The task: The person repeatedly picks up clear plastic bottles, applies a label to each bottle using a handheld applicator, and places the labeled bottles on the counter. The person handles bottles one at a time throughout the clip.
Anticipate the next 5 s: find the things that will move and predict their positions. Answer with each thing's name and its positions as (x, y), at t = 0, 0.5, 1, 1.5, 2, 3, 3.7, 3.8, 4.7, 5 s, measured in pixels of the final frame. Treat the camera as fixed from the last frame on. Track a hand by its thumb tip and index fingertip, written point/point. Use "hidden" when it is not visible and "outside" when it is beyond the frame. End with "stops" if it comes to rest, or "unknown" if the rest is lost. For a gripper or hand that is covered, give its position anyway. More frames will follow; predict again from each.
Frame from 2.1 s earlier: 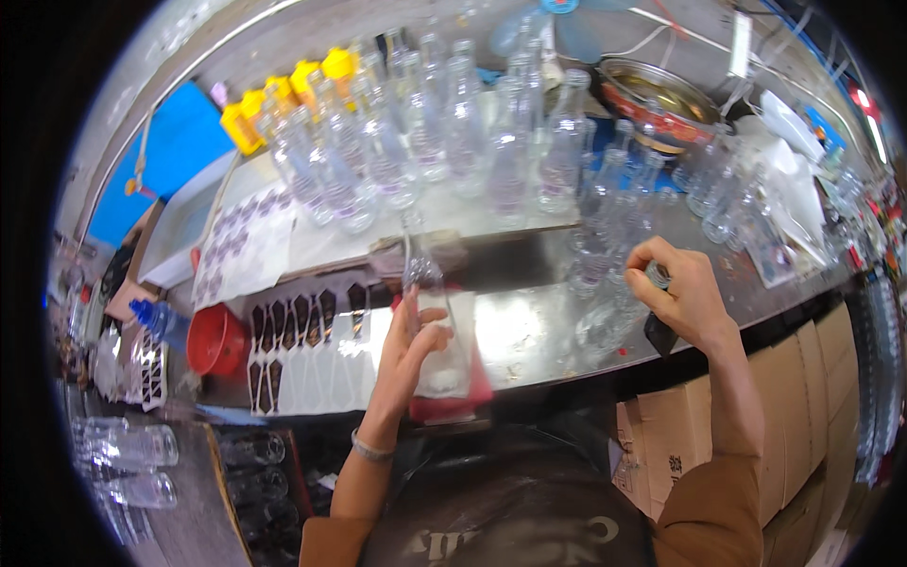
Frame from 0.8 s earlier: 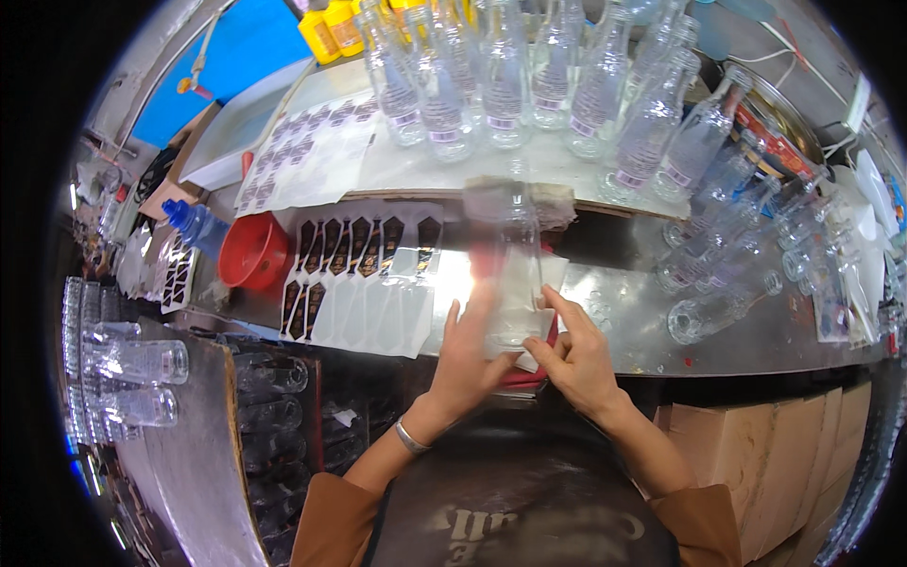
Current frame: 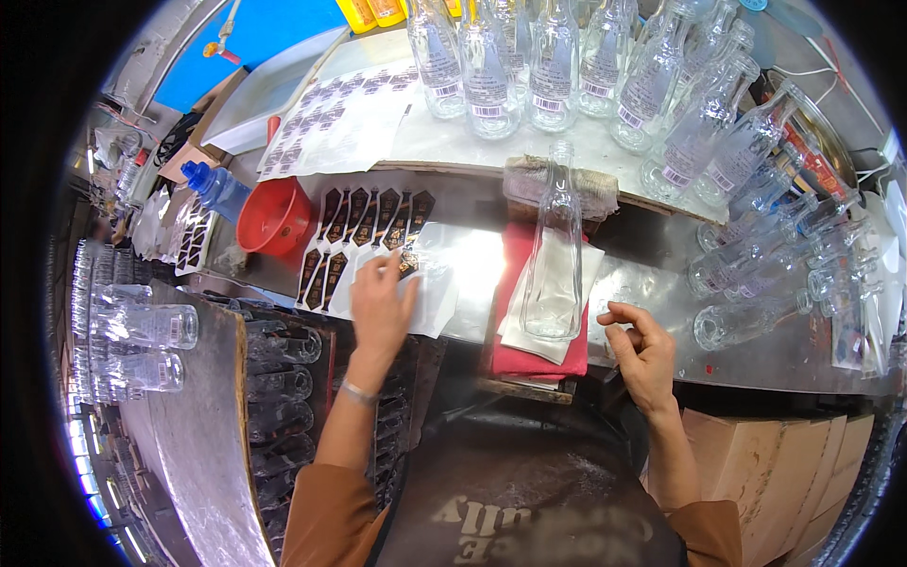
black tie-shaped label: (408, 261) (415, 305) (472, 293) (562, 273) (556, 273) (556, 278) stops
black squeegee card: (618, 366) (626, 350) (620, 383) (601, 338) (578, 342) (587, 350) (587, 350) (588, 349) (610, 300) (610, 265)
left hand: (416, 281)/(396, 252) (426, 340)/(426, 314) (522, 256)/(532, 239) (541, 306)/(561, 284) (546, 263)/(561, 215) (540, 290)/(527, 233) (541, 291)/(527, 236) (542, 291)/(528, 236) (547, 263)/(551, 211) (551, 265)/(552, 213)
right hand: (610, 331)/(612, 307) (604, 329)/(607, 310) (612, 330)/(614, 313) (587, 281)/(586, 260) (552, 278)/(571, 243) (566, 292)/(570, 260) (566, 291)/(567, 259) (567, 292)/(566, 258) (627, 272)/(613, 267) (615, 261)/(618, 231)

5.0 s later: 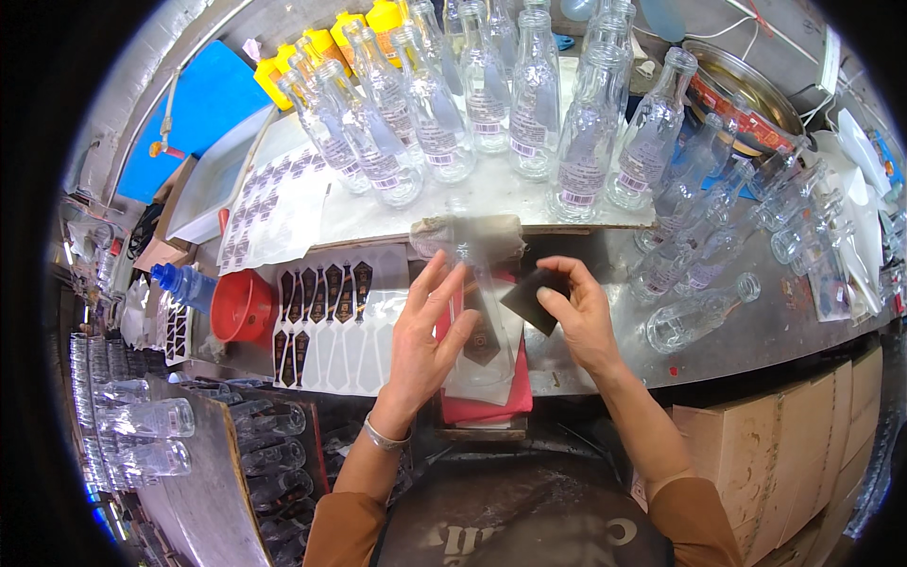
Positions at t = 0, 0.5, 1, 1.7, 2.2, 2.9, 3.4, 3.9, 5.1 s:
black squeegee card: (536, 299) (504, 232) (468, 221) (472, 285) (498, 333) (527, 387) (541, 343) (453, 265) (525, 327)
left hand: (473, 316)/(462, 266) (470, 316)/(444, 254) (477, 317)/(435, 249) (429, 339)/(401, 284) (477, 392)/(433, 310) (466, 335)/(447, 288) (441, 334)/(440, 290) (431, 341)/(424, 295) (455, 259)/(473, 265)
right hand: (539, 294)/(539, 263) (510, 233)/(503, 202) (477, 223)/(461, 204) (487, 290)/(476, 268) (510, 346)/(492, 330) (496, 344)/(505, 325) (531, 300)/(521, 293) (463, 266)/(451, 251) (472, 271)/(485, 290)

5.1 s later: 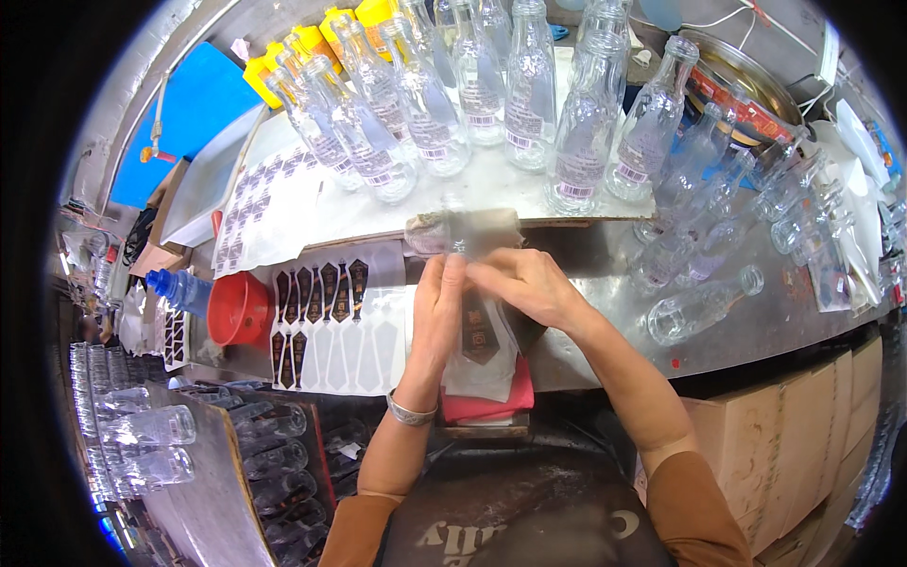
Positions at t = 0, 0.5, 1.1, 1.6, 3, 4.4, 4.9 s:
black squeegee card: (524, 323) (526, 305) (505, 257) (461, 267) (562, 369) hidden (559, 392)
left hand: (451, 255)/(469, 261) (441, 250)/(470, 263) (404, 279)/(428, 266) (494, 392)/(433, 299) (292, 225)/(254, 216) (477, 352)/(481, 310) (460, 333)/(459, 287)
right hand: (469, 268)/(482, 286) (475, 242)/(479, 285) (508, 253)/(501, 224) (472, 277)/(456, 256) (544, 357)/(548, 333) (510, 374)/(510, 319) (530, 341)/(525, 307)

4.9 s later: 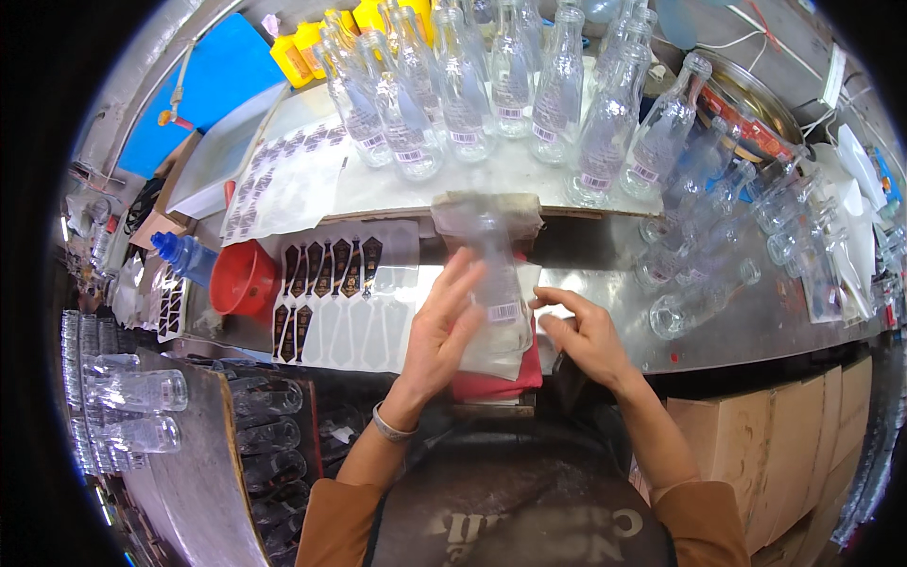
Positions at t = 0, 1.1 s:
black squeegee card: (565, 374) (580, 304)
right hand: (541, 322)/(537, 291) (584, 254)/(564, 268)

